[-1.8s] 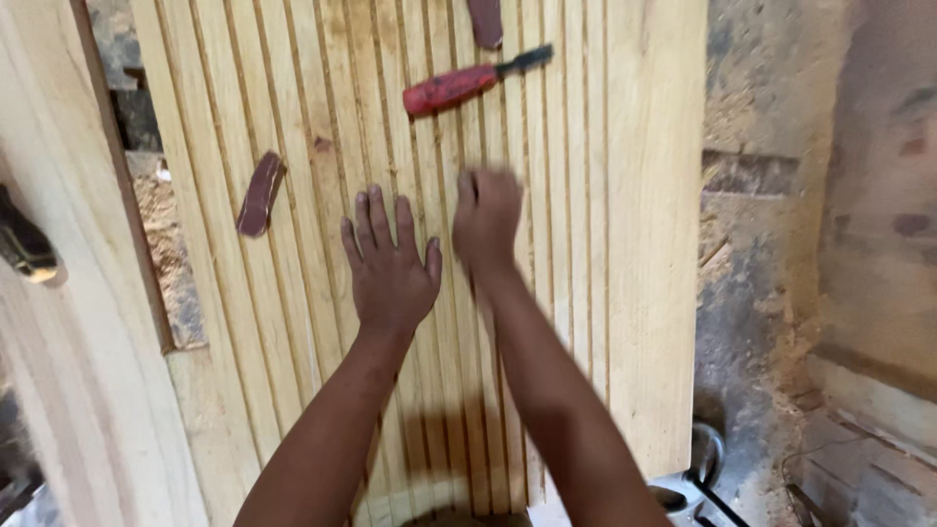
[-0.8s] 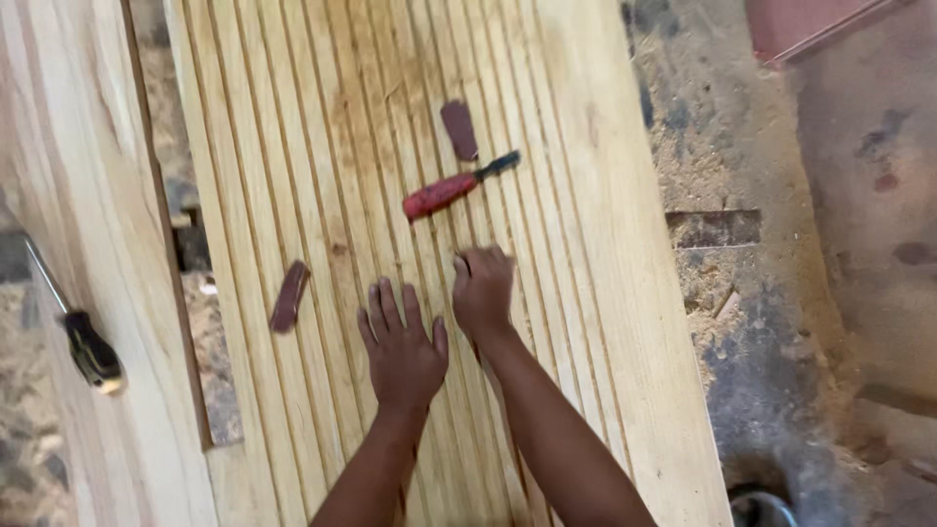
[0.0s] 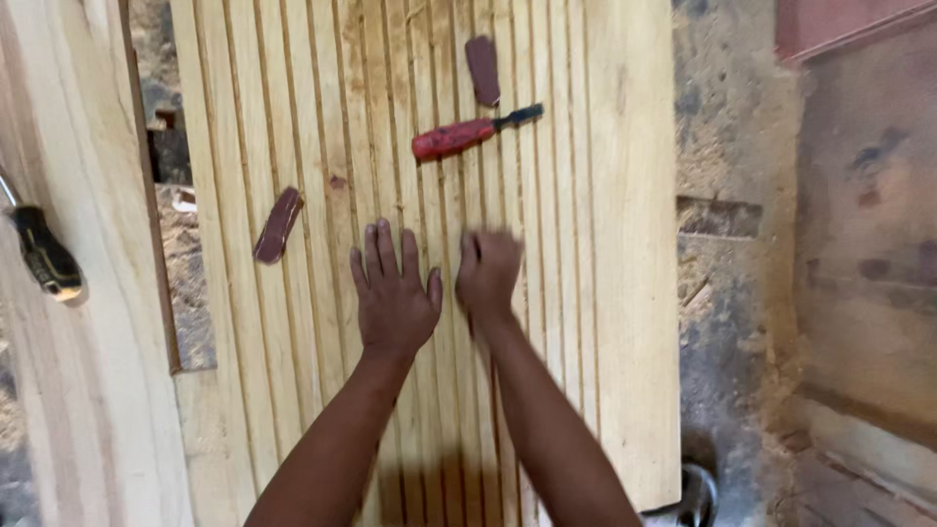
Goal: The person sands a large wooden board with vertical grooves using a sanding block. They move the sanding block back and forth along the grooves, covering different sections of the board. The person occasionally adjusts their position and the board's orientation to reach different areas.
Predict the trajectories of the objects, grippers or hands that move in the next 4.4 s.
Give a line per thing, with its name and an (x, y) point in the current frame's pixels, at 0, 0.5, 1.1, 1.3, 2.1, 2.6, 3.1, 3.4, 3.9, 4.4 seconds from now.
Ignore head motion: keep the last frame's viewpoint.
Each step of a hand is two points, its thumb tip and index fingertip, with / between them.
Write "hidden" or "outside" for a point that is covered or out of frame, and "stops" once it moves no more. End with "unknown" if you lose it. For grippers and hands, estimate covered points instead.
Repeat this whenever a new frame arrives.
small folded sandpaper: (474, 243) (473, 211) (479, 227) (470, 233) (471, 238) (471, 240) (466, 211) (470, 239) (469, 240) (469, 259)
right hand: (468, 237)/(467, 240) (465, 217)/(464, 217) (470, 231)/(474, 220) (469, 242)/(479, 221) (473, 234)/(473, 218) (473, 232)/(472, 220) (470, 216)/(464, 205) (474, 240)/(475, 224) (472, 238)/(473, 227) (466, 256)/(468, 248)

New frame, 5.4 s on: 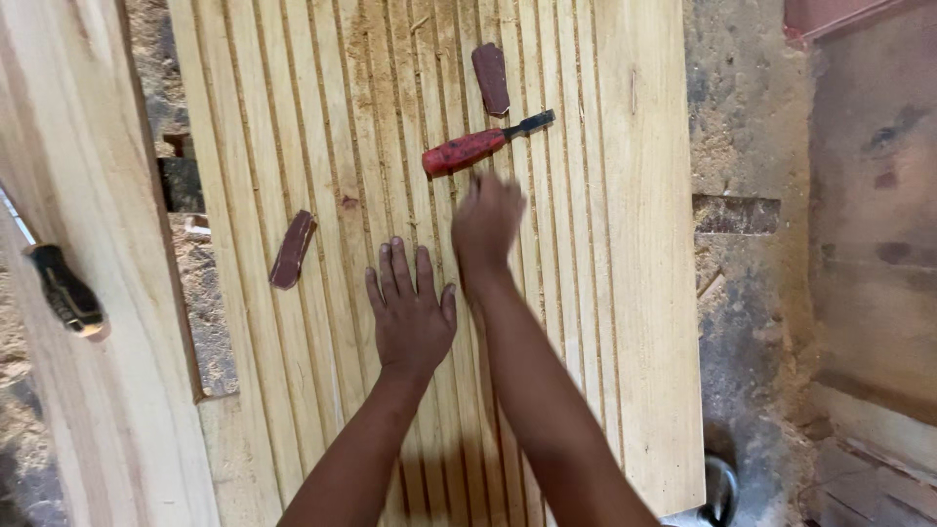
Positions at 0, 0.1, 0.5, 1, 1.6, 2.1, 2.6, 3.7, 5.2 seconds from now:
small folded sandpaper: (476, 180) (475, 178) (486, 281) (487, 253) (484, 212) (492, 316) (489, 285) (490, 306) (491, 265)
right hand: (475, 198)/(476, 191) (473, 189)/(472, 185) (483, 279)/(484, 272) (484, 254)/(484, 244) (480, 216)/(479, 215) (486, 311)/(484, 305) (486, 288)/(484, 282) (489, 301)/(487, 297) (483, 261)/(484, 263)

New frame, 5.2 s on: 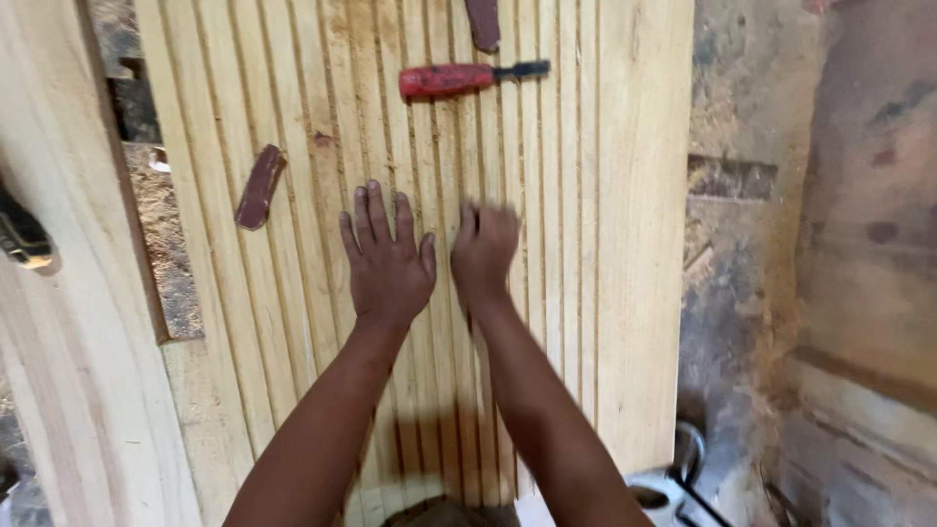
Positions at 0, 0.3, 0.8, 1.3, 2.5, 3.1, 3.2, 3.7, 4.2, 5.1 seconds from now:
small folded sandpaper: (474, 215) (476, 217) (475, 205) (473, 188) (465, 219) (458, 124) (460, 106) (464, 221) (497, 346) (488, 270)
red-handled chisel: (470, 78) (470, 78) (470, 78) (470, 78) (470, 78) (475, 82) (478, 69) (365, 12) stops
left hand: (430, 239)/(398, 198) (432, 240)/(401, 197) (432, 238)/(402, 198) (432, 238)/(399, 196) (433, 236)/(401, 196) (434, 241)/(403, 201) (433, 244)/(402, 202) (428, 239)/(396, 199) (442, 232)/(422, 187) (401, 157)/(372, 98)
right hand: (466, 210)/(467, 213) (470, 214)/(467, 215) (467, 201)/(468, 196) (467, 180)/(467, 175) (461, 216)/(463, 218) (462, 135)/(458, 139) (461, 120)/(457, 119) (462, 217)/(464, 224) (492, 342)/(497, 346) (482, 265)/(486, 268)

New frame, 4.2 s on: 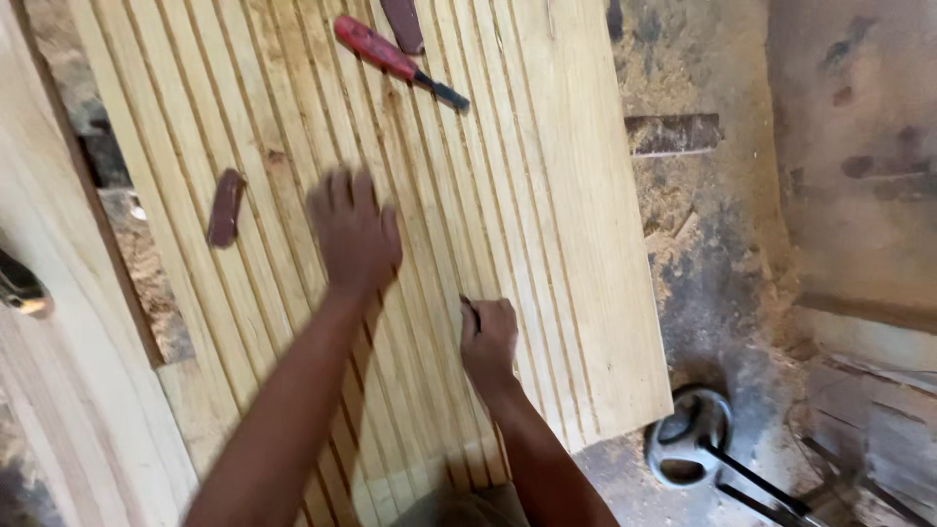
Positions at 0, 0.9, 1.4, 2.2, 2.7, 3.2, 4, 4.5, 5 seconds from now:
small folded sandpaper: (468, 306) (447, 235) (427, 162) outside (439, 218) (422, 125) (430, 155) (404, 38) (441, 222)
left hand: (392, 202)/(364, 161) (339, 135)/(298, 81) (384, 159)/(341, 117) (379, 155)/(338, 108) (382, 156)/(339, 112) stops
right hand: (464, 303)/(468, 306) (441, 231)/(444, 233) (421, 155)/(426, 156) outside (432, 211)/(431, 207) (413, 125)/(415, 135) (422, 147)/(422, 148) (402, 36)/(406, 32) (437, 217)/(436, 215)

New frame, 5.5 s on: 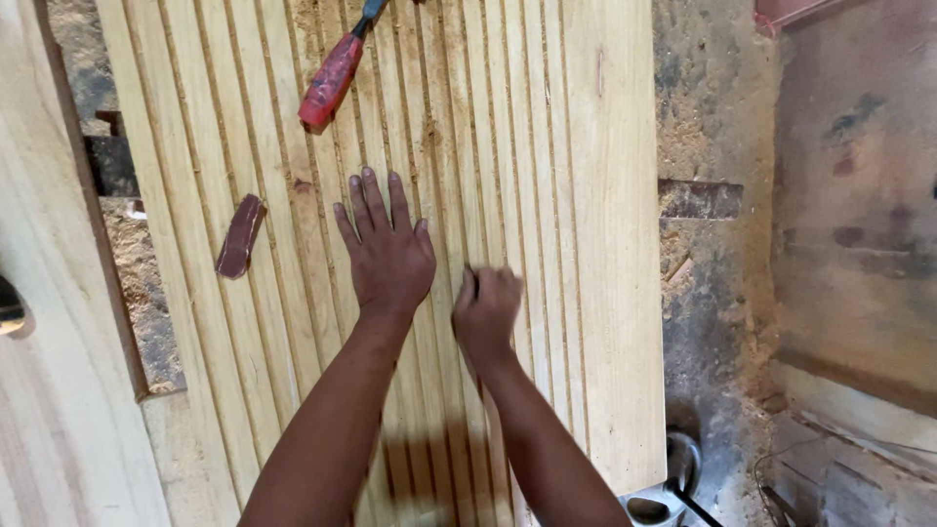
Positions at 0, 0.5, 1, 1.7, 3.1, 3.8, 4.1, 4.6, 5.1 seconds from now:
small folded sandpaper: (473, 275) (483, 391) (482, 391) (489, 394) (516, 475) (510, 428) (492, 286) (490, 255) (488, 206)
left hand: (423, 225)/(388, 176) (421, 221)/(385, 177) (420, 231)/(385, 190) (433, 278)/(397, 236) (431, 345)/(394, 309) (449, 347)/(411, 306) (448, 344)/(412, 301) stops
right hand: (469, 276)/(471, 280) (484, 385)/(482, 384) (481, 394)/(482, 391) (485, 389)/(483, 381) (513, 473)/(517, 472) (503, 422)/(501, 414) (489, 288)/(488, 285) (487, 259)/(486, 258) (484, 202)/(485, 204)

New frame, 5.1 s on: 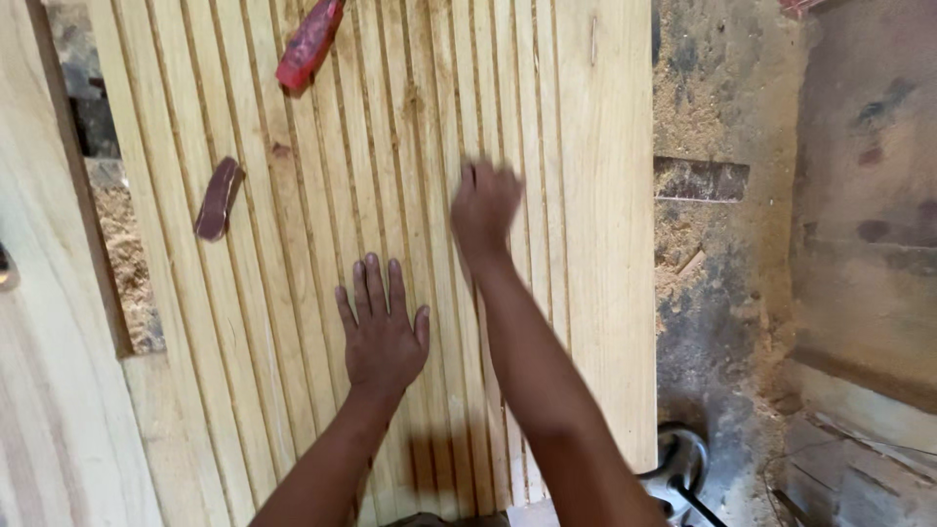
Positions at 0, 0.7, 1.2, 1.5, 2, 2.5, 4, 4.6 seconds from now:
small folded sandpaper: (471, 173) (468, 116) (470, 249) (473, 296) (471, 287) (470, 261) (471, 251) (480, 317)
right hand: (467, 168)/(469, 170) (465, 116)/(466, 121) (468, 247)/(467, 245) (470, 295)/(469, 294) (468, 287)/(468, 286) (467, 260)/(467, 252) (469, 264)/(470, 267) (479, 319)/(477, 320)

